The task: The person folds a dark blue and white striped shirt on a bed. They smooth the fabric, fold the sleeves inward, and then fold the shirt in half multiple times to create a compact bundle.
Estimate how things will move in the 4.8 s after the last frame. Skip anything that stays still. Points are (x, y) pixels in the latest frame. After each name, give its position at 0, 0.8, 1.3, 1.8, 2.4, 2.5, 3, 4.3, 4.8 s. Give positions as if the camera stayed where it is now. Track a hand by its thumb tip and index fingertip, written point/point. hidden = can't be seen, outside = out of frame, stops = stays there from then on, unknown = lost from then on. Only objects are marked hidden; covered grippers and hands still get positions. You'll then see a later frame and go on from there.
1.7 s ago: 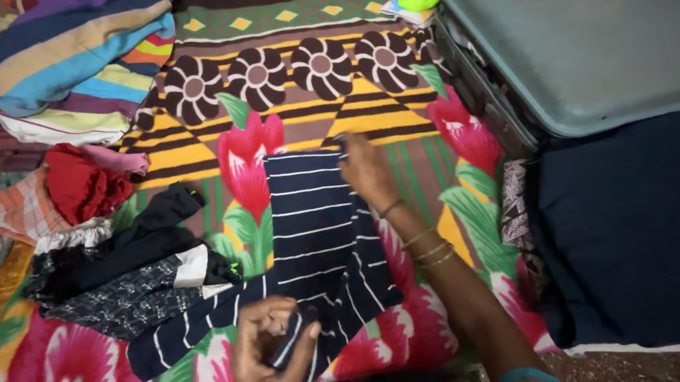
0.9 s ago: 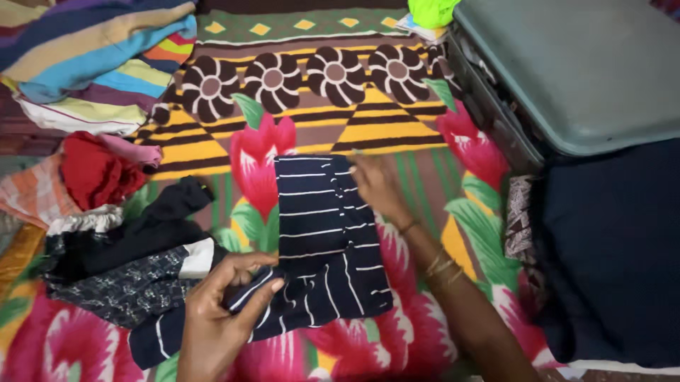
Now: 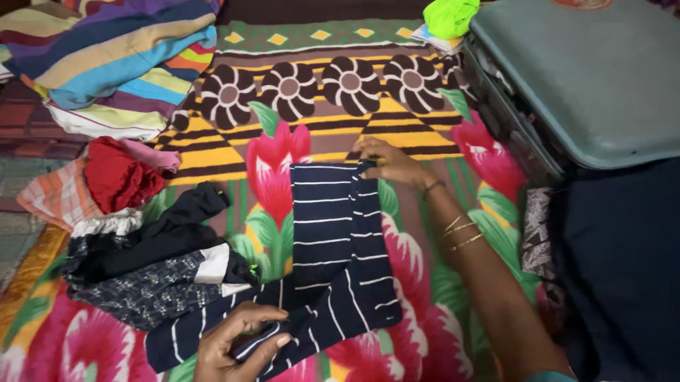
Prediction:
dark blue shirt with white stripes: (331, 265) (319, 257) (325, 260) (330, 259) (343, 262) (337, 259) (326, 268) (320, 261) (326, 260)
left hand: (284, 339)/(280, 316) (285, 329)/(280, 309) (296, 341)/(293, 321) (241, 295)/(230, 274) (338, 255)/(324, 231) (349, 286)/(332, 262) (384, 312)/(369, 280) (379, 309)/(372, 277) (304, 368)/(295, 345)
right hand: (363, 177)/(361, 165) (352, 171)/(355, 151) (362, 175)/(364, 155) (380, 182)/(376, 171) (408, 190)/(369, 209) (399, 194)/(372, 206) (368, 178)/(365, 178) (346, 221)/(345, 190) (352, 178)/(350, 167)

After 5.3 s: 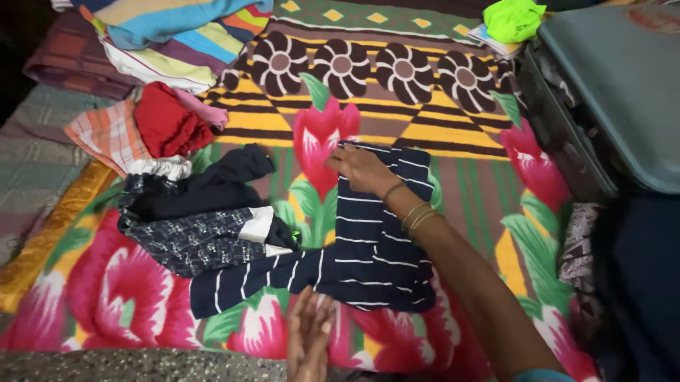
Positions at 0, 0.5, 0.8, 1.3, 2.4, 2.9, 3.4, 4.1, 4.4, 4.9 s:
dark blue shirt with white stripes: (370, 239) (368, 234) (371, 240) (397, 236) (396, 235) (394, 239) (393, 234) stops
left hand: (327, 324)/(307, 293) (319, 304)/(305, 274) (322, 295)/(303, 268) (413, 318)/(412, 290) (384, 304)/(380, 280) (399, 304)/(397, 275) (410, 290)/(416, 269) (380, 318)/(378, 311) (318, 321)/(295, 318) (286, 305)/(278, 301)
right hand: (349, 172)/(328, 163) (350, 159)/(342, 157) (363, 161)/(353, 158) (415, 168)/(398, 152) (422, 302)/(411, 272) (441, 301)/(433, 283) (434, 298)/(431, 275) (420, 259)/(419, 238) (389, 271)/(386, 251) (362, 278)/(360, 255)

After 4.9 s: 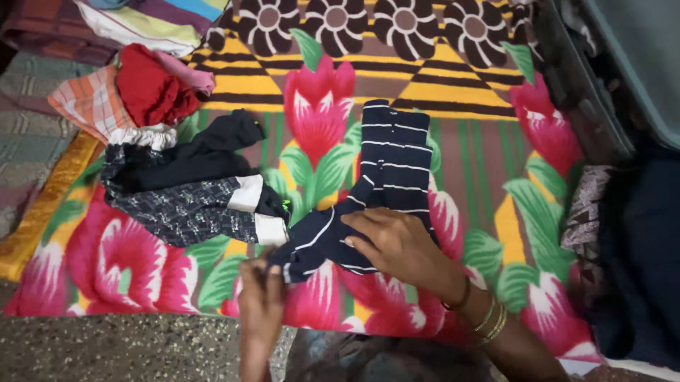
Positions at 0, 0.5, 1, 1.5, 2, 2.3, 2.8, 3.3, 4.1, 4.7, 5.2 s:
dark blue shirt with white stripes: (385, 196) (414, 212) (400, 212) (406, 209) (413, 211) (411, 213) (404, 194) (400, 196) (400, 197) (399, 196) (396, 191)
left hand: (276, 267)/(269, 264) (429, 239)/(432, 203) (355, 279)/(350, 242) (383, 288)/(385, 255) (423, 266)/(411, 208) (407, 272)/(395, 214) (371, 270)/(367, 254) (373, 272)/(368, 264) (374, 273)/(368, 261) (370, 269)/(364, 262) (371, 265)/(358, 242)
right hand: (350, 243)/(348, 220) (450, 244)/(445, 180) (479, 243)/(499, 201) (520, 249)/(542, 209) (545, 293)/(547, 255) (541, 281)/(544, 245) (449, 131)/(450, 108) (445, 90)/(412, 103) (386, 140)/(394, 133) (387, 140)/(396, 126) (395, 115)/(397, 110)

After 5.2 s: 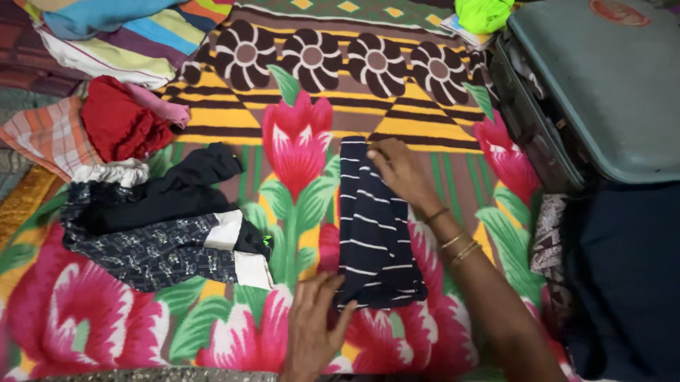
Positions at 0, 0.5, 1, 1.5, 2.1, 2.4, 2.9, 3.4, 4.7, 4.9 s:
dark blue shirt with white stripes: (376, 227) (379, 229) (377, 227) (376, 229) (377, 240) (372, 236) (374, 242) (374, 245) (370, 237) (373, 234)
left hand: (355, 303)/(342, 280) (363, 278)/(363, 258) (357, 280)/(357, 262) (342, 268)/(343, 267) (370, 208)/(340, 179) (364, 186)/(343, 159) (378, 205)/(359, 161) (372, 208)/(366, 174) (360, 171)/(348, 156) (363, 184)/(351, 166)
right hand: (371, 155)/(372, 150) (373, 169)/(369, 165) (367, 151)/(368, 152) (379, 195)/(379, 192) (398, 181)/(396, 173) (407, 176)/(408, 167) (390, 169)/(394, 157) (395, 163)/(400, 148) (391, 164)/(394, 156) (388, 176)/(394, 161)

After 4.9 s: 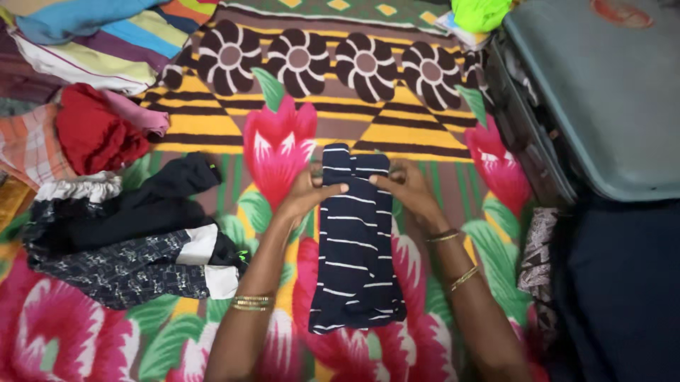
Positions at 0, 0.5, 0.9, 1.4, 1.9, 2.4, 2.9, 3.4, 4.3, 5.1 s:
dark blue shirt with white stripes: (356, 242) (354, 237) (355, 234) (355, 272) (355, 272) (356, 271) (360, 274) (365, 285) (368, 284) (356, 284)
left hand: (346, 190)/(335, 169) (345, 193)/(337, 161) (344, 190)/(335, 156) (314, 286)/(342, 275) (340, 320)/(344, 298) (363, 248)/(340, 204) (354, 262)/(324, 210) (347, 279)/(341, 230) (356, 275)/(350, 231) (330, 236)/(315, 234)
right hand: (372, 181)/(380, 164) (378, 186)/(379, 157) (377, 187)/(385, 153) (409, 282)/(383, 245) (393, 309)/(382, 289) (361, 242)/(366, 203) (377, 239)/(380, 208) (388, 264)/(382, 239) (405, 268)/(406, 235) (384, 238)/(384, 224)

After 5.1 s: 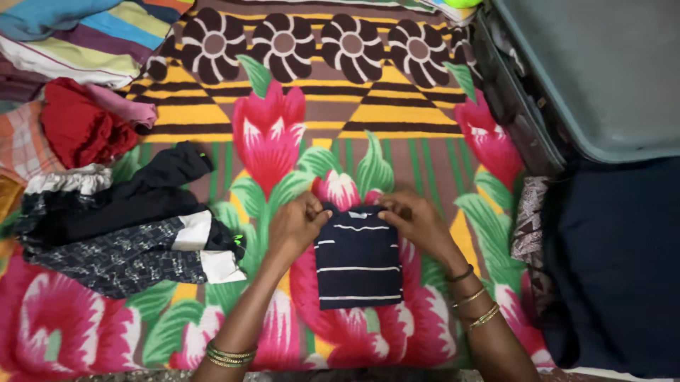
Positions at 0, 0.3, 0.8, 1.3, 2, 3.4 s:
dark blue shirt with white stripes: (357, 258) (359, 255) (357, 256) (359, 255) (359, 261) (517, 227)
left hand: (329, 213)/(315, 212) (337, 222)/(321, 207) (373, 266)/(363, 231) (367, 243)/(360, 239) (330, 219)/(335, 214) (275, 250)/(278, 243)
right hand: (382, 212)/(382, 198) (388, 204)/(387, 196) (396, 203)/(391, 203) (393, 210)/(386, 204) (359, 247)/(359, 213) (575, 233)/(592, 203)

